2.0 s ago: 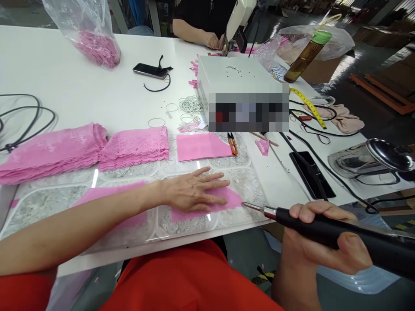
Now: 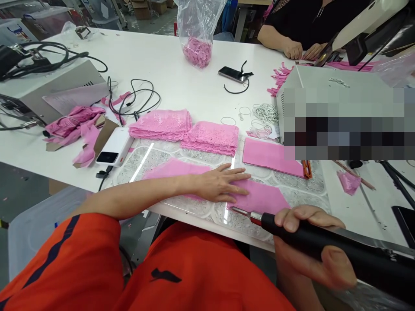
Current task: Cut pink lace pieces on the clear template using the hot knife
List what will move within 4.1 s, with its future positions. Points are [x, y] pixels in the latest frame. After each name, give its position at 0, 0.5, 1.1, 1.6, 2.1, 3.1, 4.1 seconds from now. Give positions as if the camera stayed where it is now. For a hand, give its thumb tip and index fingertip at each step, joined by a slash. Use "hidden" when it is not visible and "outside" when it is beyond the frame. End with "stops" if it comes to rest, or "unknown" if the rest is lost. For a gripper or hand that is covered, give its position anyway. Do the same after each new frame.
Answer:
black-handled hot knife: [337, 247] [329, 244] [296, 230] [274, 219] [262, 220] [261, 213] [258, 216]
left hand: [235, 202]/[247, 195] [235, 204]/[247, 195] [192, 190]/[200, 192] [186, 205]/[200, 195] [179, 199]/[194, 195] [177, 199]/[191, 196] [177, 200]/[191, 197]
right hand: [329, 249]/[315, 224] [313, 240]/[301, 220] [297, 233]/[286, 211] [269, 222]/[259, 200] [257, 220]/[247, 200] [256, 216]/[247, 196] [250, 215]/[245, 202]

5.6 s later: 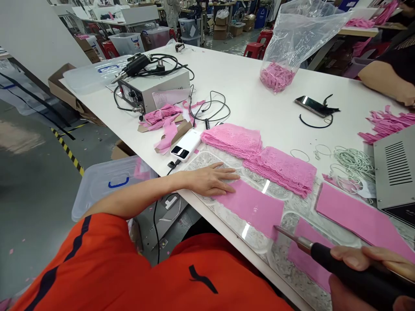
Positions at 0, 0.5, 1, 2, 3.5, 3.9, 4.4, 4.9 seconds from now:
black-handled hot knife: hidden hidden [346, 257] [264, 206] [313, 191] [311, 192] [302, 193] [294, 194]
left hand: [225, 195]/[234, 193] [225, 193]/[233, 191] [224, 191]/[233, 189] [223, 192]/[232, 187] [205, 196]/[214, 197] [203, 197]/[212, 197] stops

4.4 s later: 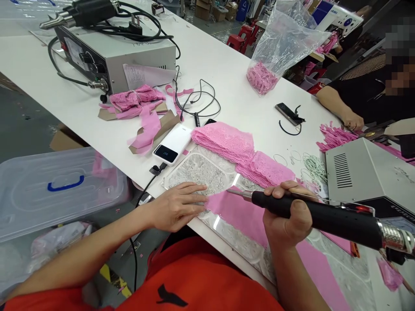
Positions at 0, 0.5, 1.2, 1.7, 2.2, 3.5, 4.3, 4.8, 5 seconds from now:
black-handled hot knife: [318, 216] [314, 221] [297, 219] [304, 216] [369, 235] [377, 239] outside outside outside
left hand: [197, 213]/[208, 212] [196, 214]/[208, 214] [195, 215]/[207, 215] [195, 214]/[208, 213] [224, 203]/[235, 199] [226, 203]/[236, 195] stops
right hand: [293, 200]/[291, 194] [289, 203]/[286, 196] [273, 206]/[271, 196] [279, 202]/[277, 195] [334, 210]/[336, 205] [340, 214]/[339, 210] [378, 231]/[379, 228] [368, 227]/[369, 226] [376, 231]/[380, 229]

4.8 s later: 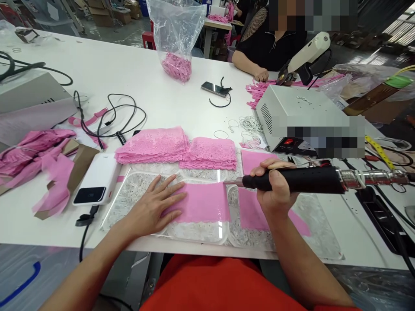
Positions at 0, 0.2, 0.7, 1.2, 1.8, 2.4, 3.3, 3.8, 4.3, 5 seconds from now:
black-handled hot knife: [298, 181] [301, 181] [312, 188] [306, 187] [312, 194] [351, 194] [335, 185] [341, 194] [338, 193] [344, 200]
left hand: [179, 209]/[188, 194] [178, 210]/[187, 194] [188, 232]/[201, 220] [191, 238]/[206, 226] [192, 241]/[205, 227] [196, 239]/[211, 228] [242, 236]/[248, 225] [243, 241]/[249, 230] [243, 243]/[249, 231] [241, 244]/[249, 232]
right hand: [269, 172]/[270, 170] [274, 172]/[276, 169] [283, 182]/[281, 176] [277, 180]/[277, 178] [288, 190]/[281, 184] [315, 186]/[308, 181] [301, 177]/[300, 175] [312, 190]/[306, 183] [306, 189]/[305, 185] [310, 199]/[305, 194]

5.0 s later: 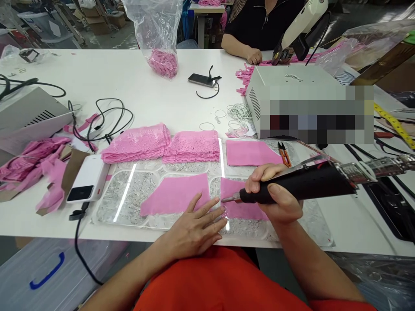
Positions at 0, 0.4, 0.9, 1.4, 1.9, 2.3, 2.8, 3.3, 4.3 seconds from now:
black-handled hot knife: [300, 184] [350, 179] [329, 176] [366, 182] [360, 181] [404, 193] [405, 188] outside outside
left hand: [218, 234]/[227, 222] [219, 213]/[227, 202] [222, 206]/[227, 193] [221, 206]/[227, 194] [221, 206]/[227, 194] [221, 206]/[228, 193] stops
right hand: [268, 186]/[265, 181] [314, 170]/[311, 167] [294, 169]/[294, 166] [323, 174]/[322, 171] [318, 172]/[318, 171] [353, 181]/[351, 178] [346, 177]/[350, 175] [381, 198]/[377, 192] [390, 201]/[385, 196]

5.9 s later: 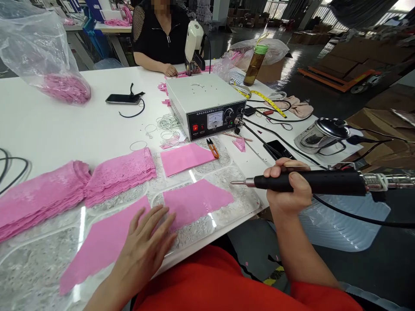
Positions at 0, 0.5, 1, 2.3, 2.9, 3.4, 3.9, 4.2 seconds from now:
black-handled hot knife: [311, 182] [279, 187] [250, 206] stops
tapered pink lace piece: [196, 201] [195, 196] [144, 218] [87, 242] [20, 213] [10, 217] stops
tapered pink lace piece: [104, 243] [104, 243] [104, 243] [80, 251] [18, 216] [11, 220] stops
left hand: [169, 232]/[176, 217] [231, 201]/[232, 203] [103, 222]/[108, 223] [10, 259]/[18, 263] outside [92, 192]/[96, 192] [88, 184]/[95, 183] [81, 192]/[89, 191]
right hand: [289, 175]/[285, 169] [282, 179]/[279, 175] [219, 230]/[219, 218] [101, 213]/[119, 211] [73, 193]/[68, 197] [131, 181]/[126, 182] [112, 185]/[118, 179] [138, 172]/[133, 174]

